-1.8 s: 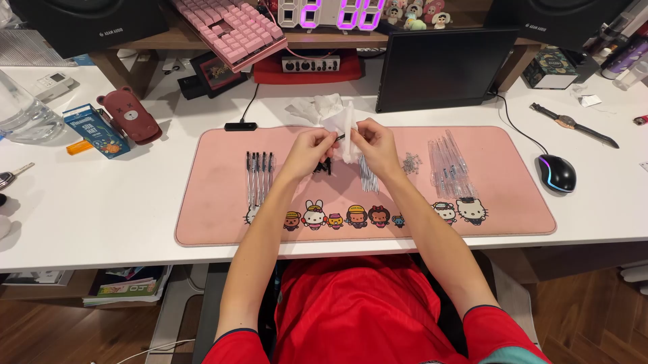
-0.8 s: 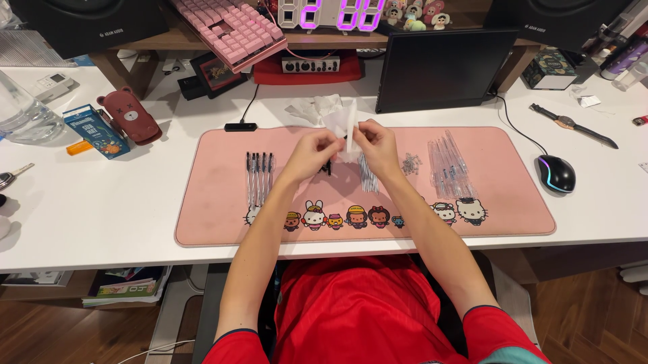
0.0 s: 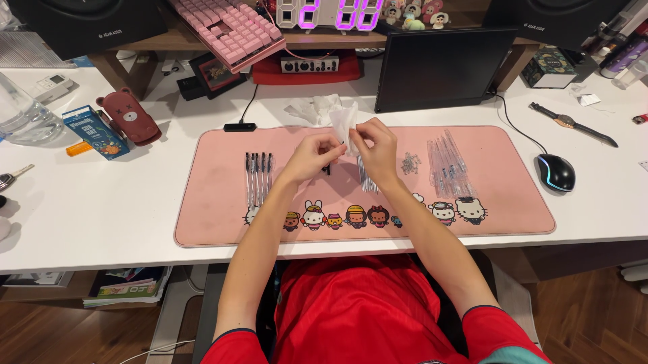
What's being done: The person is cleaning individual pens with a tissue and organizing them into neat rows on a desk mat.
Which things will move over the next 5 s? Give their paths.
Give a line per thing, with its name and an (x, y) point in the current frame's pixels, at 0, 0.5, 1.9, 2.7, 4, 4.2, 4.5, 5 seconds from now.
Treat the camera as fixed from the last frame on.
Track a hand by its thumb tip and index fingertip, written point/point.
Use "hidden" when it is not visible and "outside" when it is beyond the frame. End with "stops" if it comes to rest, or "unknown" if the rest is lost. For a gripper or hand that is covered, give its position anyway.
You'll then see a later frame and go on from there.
black pen cap: (342, 144) hidden (338, 131) stops
left hand: (345, 149)/(344, 152) (341, 142)/(344, 136) (338, 133)/(335, 118) (338, 136)/(323, 127) (336, 133)/(335, 136) stops

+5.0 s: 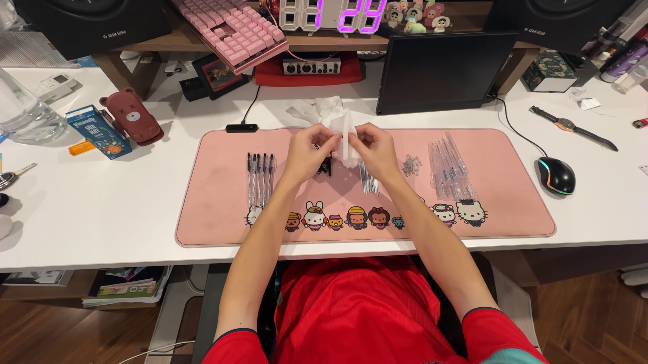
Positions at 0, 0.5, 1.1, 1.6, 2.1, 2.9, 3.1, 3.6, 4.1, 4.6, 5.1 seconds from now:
white tissue: (345, 136) (348, 135) (350, 135) (350, 135) (350, 135) (349, 134) (351, 135) (355, 130) (441, 105) (470, 119) (348, 123)
black pen cap: (340, 136) (342, 131) (344, 132) (343, 133) (344, 133) (342, 134) (344, 134) (344, 127) (326, 115) stops
left hand: (340, 136)/(338, 139) (335, 132)/(334, 135) (338, 135)/(337, 136) (338, 135)/(337, 138) (339, 137)/(337, 140) (341, 139)/(338, 140) (340, 139)/(337, 139) (336, 134)/(334, 136) (316, 121)/(317, 119) stops
right hand: (345, 135)/(348, 134) (352, 130)/(350, 130) (352, 128)/(350, 128) (352, 128)/(350, 128) (351, 129)/(351, 130) (350, 130)/(350, 129) (353, 128)/(350, 129) (359, 125)/(356, 125) (448, 108)/(449, 110) (468, 122)/(475, 121) (349, 127)/(350, 123)

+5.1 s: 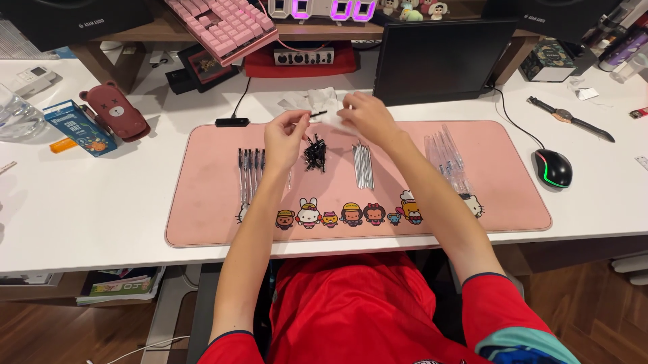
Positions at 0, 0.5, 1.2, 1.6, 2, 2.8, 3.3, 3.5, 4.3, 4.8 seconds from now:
black pen cap: (318, 113) (323, 124) (351, 114) (355, 131) (361, 132) (357, 121) (357, 124) (356, 126) (342, 133) (342, 134)
clear pen: (290, 178) (290, 178) (290, 178) (290, 178) (303, 174) (335, 164) (334, 169) (334, 167) (324, 160) (324, 161)
left hand: (308, 116)/(309, 111) (325, 127)/(318, 125) (300, 131)/(297, 131) (297, 145)/(285, 143) (298, 147)/(288, 148) (342, 145)/(346, 145) (345, 150)/(349, 151) (344, 148)/(348, 150) (335, 138)/(340, 141) (335, 139)/(340, 142)
right hand: (343, 120)/(345, 116) (324, 127)/(320, 119) (357, 116)/(343, 107) (355, 117)/(350, 112) (356, 117)/(351, 113) (366, 109)/(363, 104) (364, 112)/(361, 106) (362, 113)/(360, 107) (346, 124)/(343, 119) (346, 126)/(344, 124)

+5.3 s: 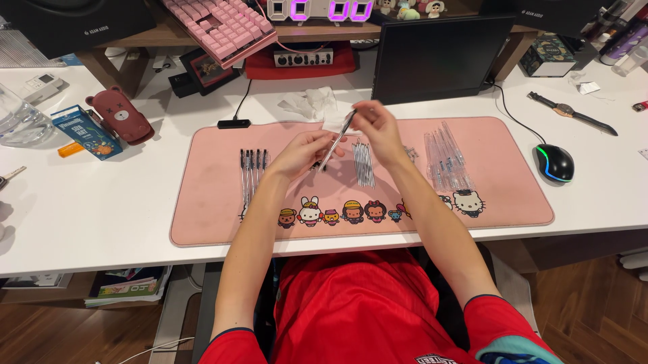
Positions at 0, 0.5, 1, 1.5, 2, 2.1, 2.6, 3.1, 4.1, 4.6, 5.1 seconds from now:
black pen cap: (348, 120) (350, 108) (351, 111) (352, 113) (357, 108) (361, 108) (380, 102) (351, 128) (351, 135) (360, 133) (361, 109)
clear pen: (335, 145) (339, 134) (340, 137) (342, 137) (343, 132) (346, 124) (357, 107) (328, 121) (331, 125) (337, 126) (338, 110)
left hand: (335, 136)/(344, 140) (337, 141)/(343, 138) (338, 145)/(344, 141) (339, 149)/(343, 142) (335, 147)/(341, 137) (331, 137)/(337, 127) (280, 102)/(325, 110) (314, 116)/(322, 115) (319, 118)/(326, 122) (321, 119)/(327, 120) (303, 111)/(311, 103)
right hand: (353, 116)/(353, 104) (342, 127)/(354, 94) (344, 127)/(355, 98) (346, 121)/(341, 123) (348, 120)/(344, 122) (351, 116)/(347, 116) (371, 103)/(365, 102) (341, 129)/(337, 118) (378, 118)/(341, 126) (393, 110)/(347, 125) (374, 107)/(362, 100)

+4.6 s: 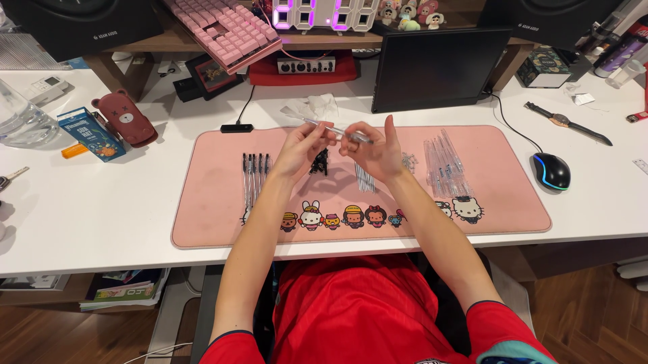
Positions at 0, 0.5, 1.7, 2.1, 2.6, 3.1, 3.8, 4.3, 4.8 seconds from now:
black pen cap: (360, 139) (362, 116) (317, 141) (314, 119) (296, 117) (346, 126) (363, 115) (362, 113) (354, 118)
clear pen: (338, 131) (340, 116) (337, 132) (337, 118) (319, 126) (328, 148) (340, 125) (340, 119) (332, 118)
left hand: (323, 124)/(329, 126) (305, 116)/(313, 109) (310, 116)/(338, 129) (287, 106)/(325, 118) (315, 122)/(322, 122) (335, 135)/(340, 150) (303, 113)/(328, 126) (285, 107)/(322, 120) (309, 120)/(319, 115)
right hand: (394, 117)/(349, 131) (374, 114)/(363, 107) (364, 118)/(359, 121) (367, 118)/(361, 115) (340, 140)/(339, 132) (349, 127)/(343, 130) (368, 115)/(363, 112) (372, 113)/(368, 113) (364, 119)/(362, 117)

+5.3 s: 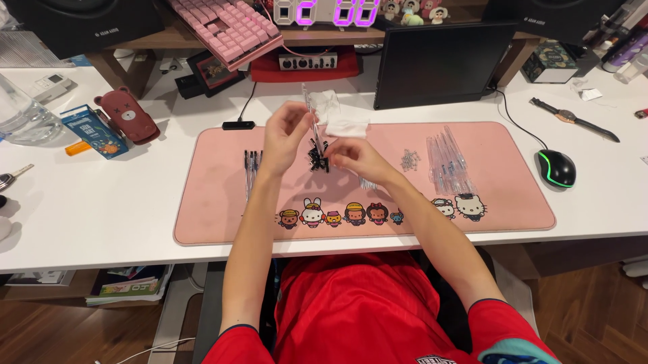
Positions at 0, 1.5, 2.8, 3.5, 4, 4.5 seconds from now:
white tissue: (346, 122) (346, 122) (346, 122) (323, 128) (333, 115) (341, 124)
black pen cap: (324, 158) (241, 162) (237, 165) stops
clear pen: (315, 131) (244, 184) (235, 185) stops
clear pen: hidden hidden (366, 125) (287, 115) (317, 107) (334, 130)
left hand: (312, 114)/(311, 108) (239, 182)/(243, 176) (347, 122)/(351, 128) (284, 113)/(291, 113) (314, 119)/(320, 109) (336, 125)/(339, 126)
right hand: (331, 159)/(324, 154) (341, 152)/(339, 145) (380, 127)/(381, 120) (341, 138)/(342, 129) (355, 117)/(356, 112) (352, 120)/(350, 113)

